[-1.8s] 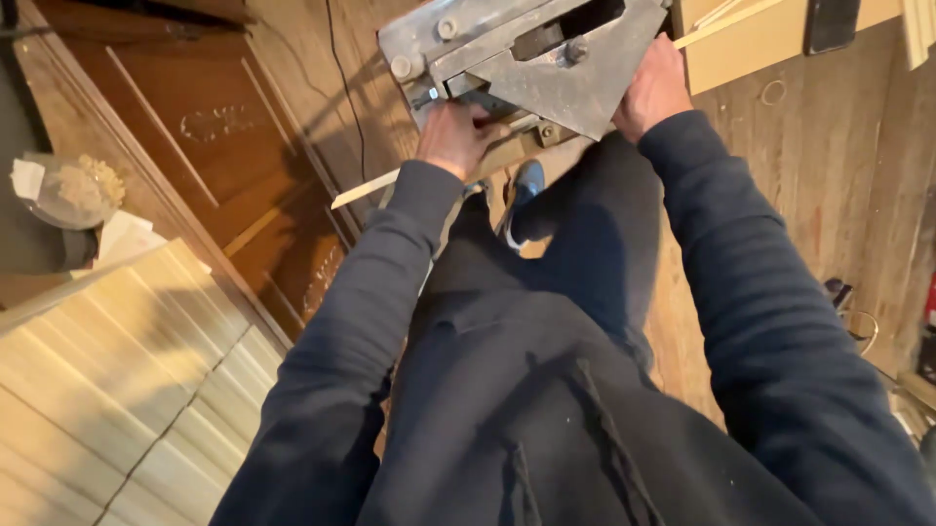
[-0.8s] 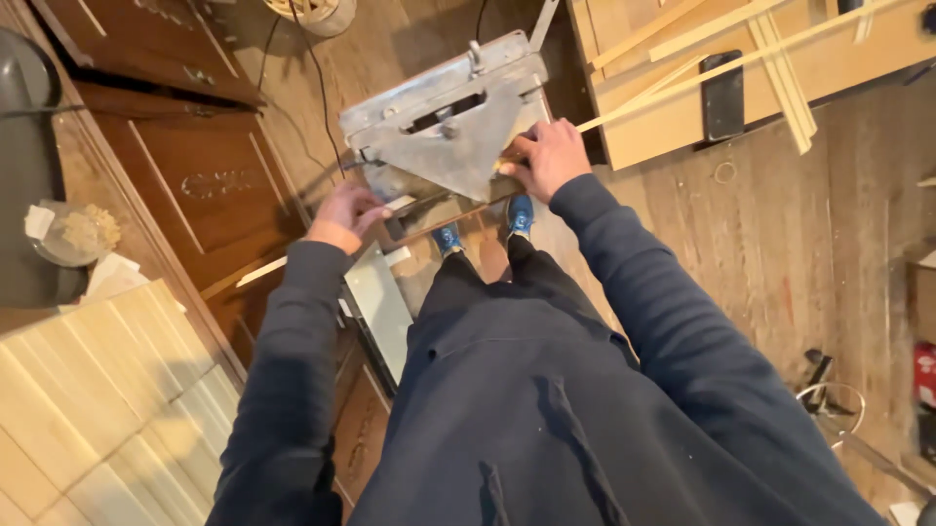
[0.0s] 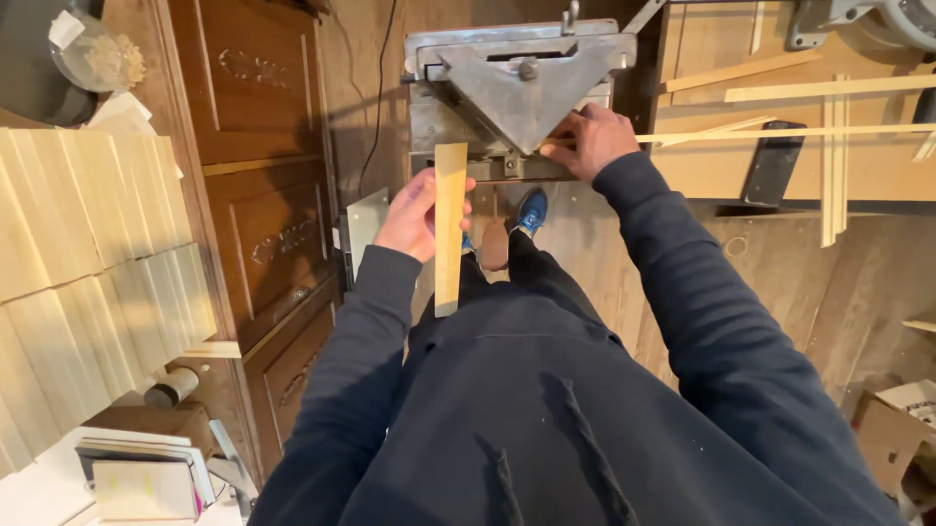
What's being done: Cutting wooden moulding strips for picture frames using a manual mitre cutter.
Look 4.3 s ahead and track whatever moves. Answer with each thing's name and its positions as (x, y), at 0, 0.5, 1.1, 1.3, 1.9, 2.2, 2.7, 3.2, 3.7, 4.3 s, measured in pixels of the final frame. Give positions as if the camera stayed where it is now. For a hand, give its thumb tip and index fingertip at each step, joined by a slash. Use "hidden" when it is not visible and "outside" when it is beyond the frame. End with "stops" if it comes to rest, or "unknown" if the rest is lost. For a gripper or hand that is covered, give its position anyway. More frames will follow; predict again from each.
long wooden moulding strip: (746, 134) (684, 140) (619, 145) (565, 142) stops
short mitred moulding piece: (449, 226) (438, 230) (428, 237) (462, 249) (496, 220) (480, 203) (435, 228) (548, 218) (502, 195) (526, 215)
short mitred moulding piece: (452, 229) (433, 234) (418, 242) (450, 253) (492, 225) (475, 207) (428, 238) (543, 228) (496, 205) (646, 197)
small wooden offcut: hidden hidden hidden hidden hidden hidden (385, 184) (409, 194) (459, 213) hidden
left hand: (426, 175)/(451, 175) (424, 182)/(446, 175) (424, 194)/(442, 187) (474, 226)/(487, 220) (517, 239)/(503, 194) (511, 211)/(492, 208) (413, 165)/(416, 181) (429, 195)/(456, 186) (476, 220)/(495, 222) (471, 232)/(486, 215)
right hand: (545, 149)/(560, 130) (543, 148)/(558, 121) (538, 151)/(556, 136) (489, 243)/(490, 222) (463, 272)/(463, 254) (469, 267)/(470, 253) (468, 299)/(464, 286) (491, 301)/(480, 290) (460, 281)/(444, 272) (622, 247)/(623, 256)

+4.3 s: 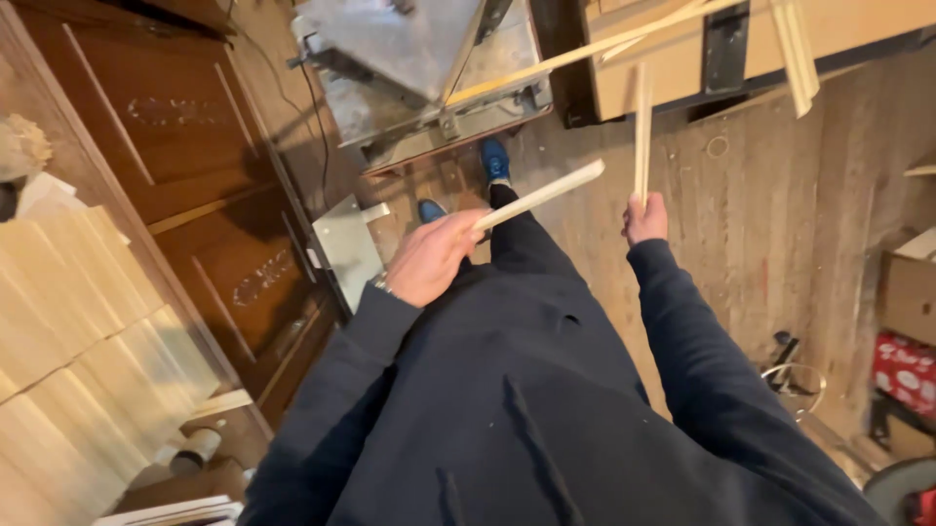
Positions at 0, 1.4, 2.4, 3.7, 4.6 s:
long wooden moulding strip: (614, 41) (614, 41) (708, 3) outside outside
short mitred moulding piece: (526, 202) (579, 155) (555, 77) (552, 66) (556, 64)
short mitred moulding piece: (642, 139) outside stops
left hand: (474, 235)/(485, 213) (562, 189)/(551, 161) (520, 112)/(517, 102) (518, 108)/(517, 99) (520, 100)/(519, 98)
right hand: (630, 197)/(633, 205) (757, 71)/(760, 49) (576, 73)/(567, 76) stops

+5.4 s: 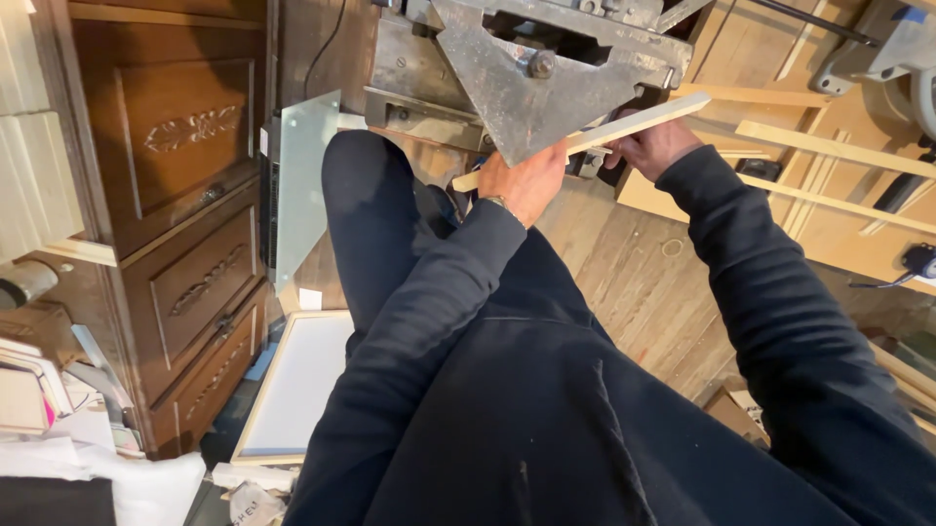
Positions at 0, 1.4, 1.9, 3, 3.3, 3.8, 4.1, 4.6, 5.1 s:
long wooden moulding strip: (790, 191) (793, 197) (794, 200) (797, 196) (798, 199) (797, 195) (800, 191) (804, 196) (807, 202)

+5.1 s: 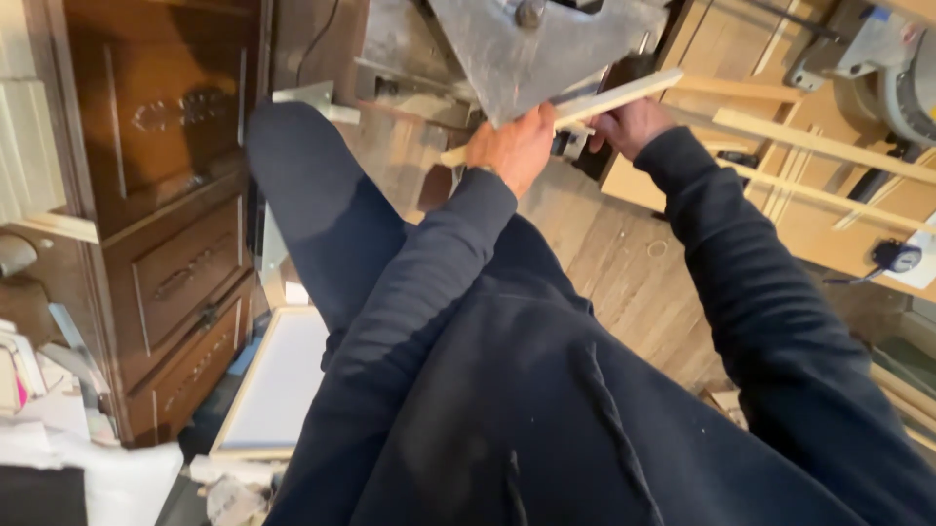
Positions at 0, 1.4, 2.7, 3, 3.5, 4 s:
long wooden moulding strip: (782, 184) (584, 283) (457, 148) (413, 134) (443, 126) (436, 119)
short mitred moulding piece: (585, 107) (386, 225) outside outside (137, 93) (165, 104)
small wooden offcut: (453, 156) hidden hidden (46, 22) hidden hidden
left hand: (535, 129)/(536, 119) (353, 257)/(356, 250) (97, 26)/(93, 16) outside (185, 160)/(190, 154) (157, 141)/(190, 159)
right hand: (588, 118)/(586, 120) (408, 259)/(434, 258) (449, 140)/(439, 98) (389, 127)/(398, 95) (396, 122)/(411, 112) (396, 117)/(415, 114)

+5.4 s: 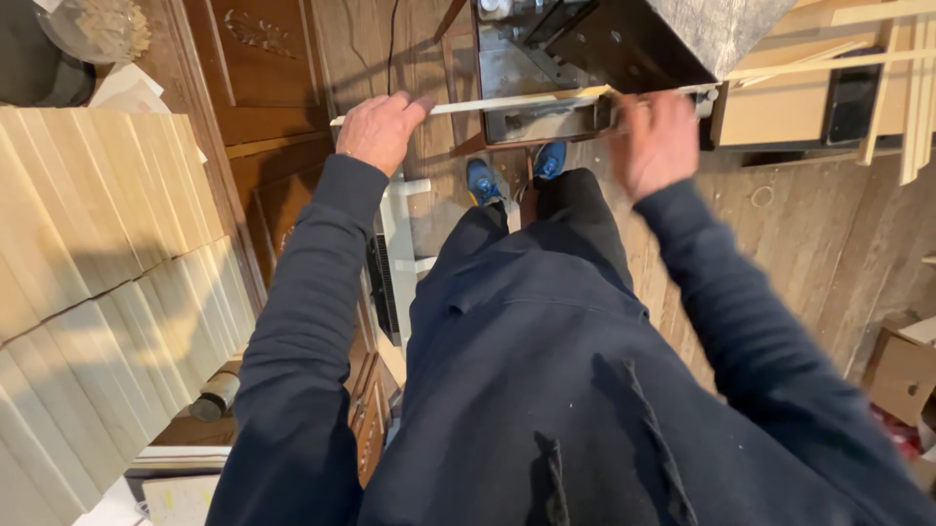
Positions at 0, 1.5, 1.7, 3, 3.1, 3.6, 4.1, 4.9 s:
long wooden moulding strip: (739, 73) (653, 115) (649, 116) (642, 109) (645, 108) (642, 102) (647, 97) (703, 79)
short mitred moulding piece: (468, 105) (432, 119) (430, 120) (436, 115) (436, 115) (438, 115) (441, 114) (423, 113)
small wooden offcut: hidden (336, 155) (339, 152) (341, 148) (341, 148) (349, 160) (465, 204) (497, 75)
left hand: (407, 121)/(428, 102) (328, 136)/(326, 125) (334, 134)/(331, 124) (339, 131)/(334, 122) (339, 130)/(334, 122) (328, 137)/(331, 131) (469, 215)/(470, 173) (498, 89)/(503, 71)
right hand: (609, 141)/(620, 99) (511, 142)/(510, 111) (509, 142)/(508, 113) (506, 152)/(513, 104) (507, 152)/(515, 102) (508, 154)/(514, 103) (513, 148)/(523, 102) (533, 133)/(531, 100)

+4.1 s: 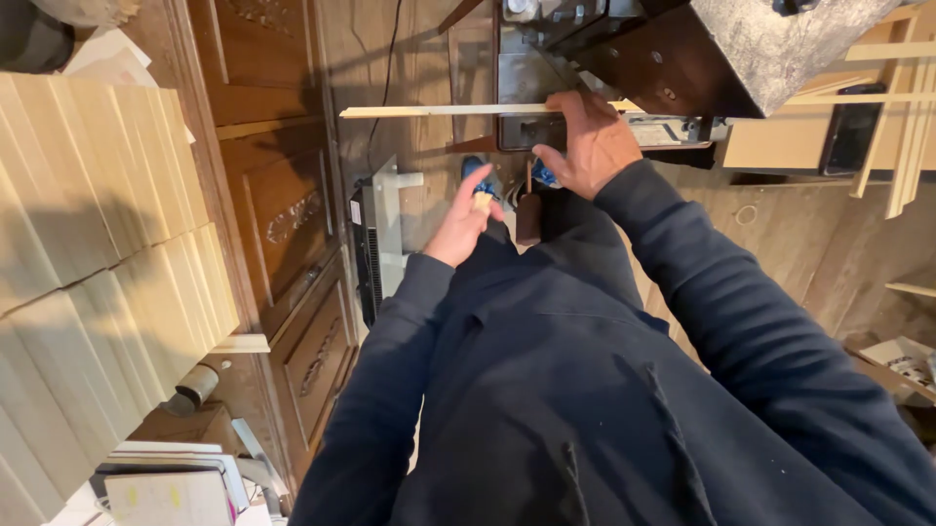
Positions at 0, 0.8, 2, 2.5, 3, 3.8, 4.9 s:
long wooden moulding strip: (687, 107) (744, 94) (764, 97) (766, 93) (763, 101) (770, 98) (779, 103)
small wooden offcut: (481, 203) (529, 72) (538, 101) hidden hidden hidden (617, 221)
left hand: (484, 215)/(489, 171) (528, 87)/(536, 68) (536, 106)/(543, 98) (534, 104)/(538, 99) (525, 107)/(535, 102) (536, 109)/(552, 98) (545, 116)/(559, 100)
right hand: (540, 150)/(554, 102) (562, 135)/(564, 101) (572, 146)/(568, 103) (558, 112)/(563, 90) (552, 102)/(568, 96) (570, 133)/(587, 102) (631, 221)/(627, 217)

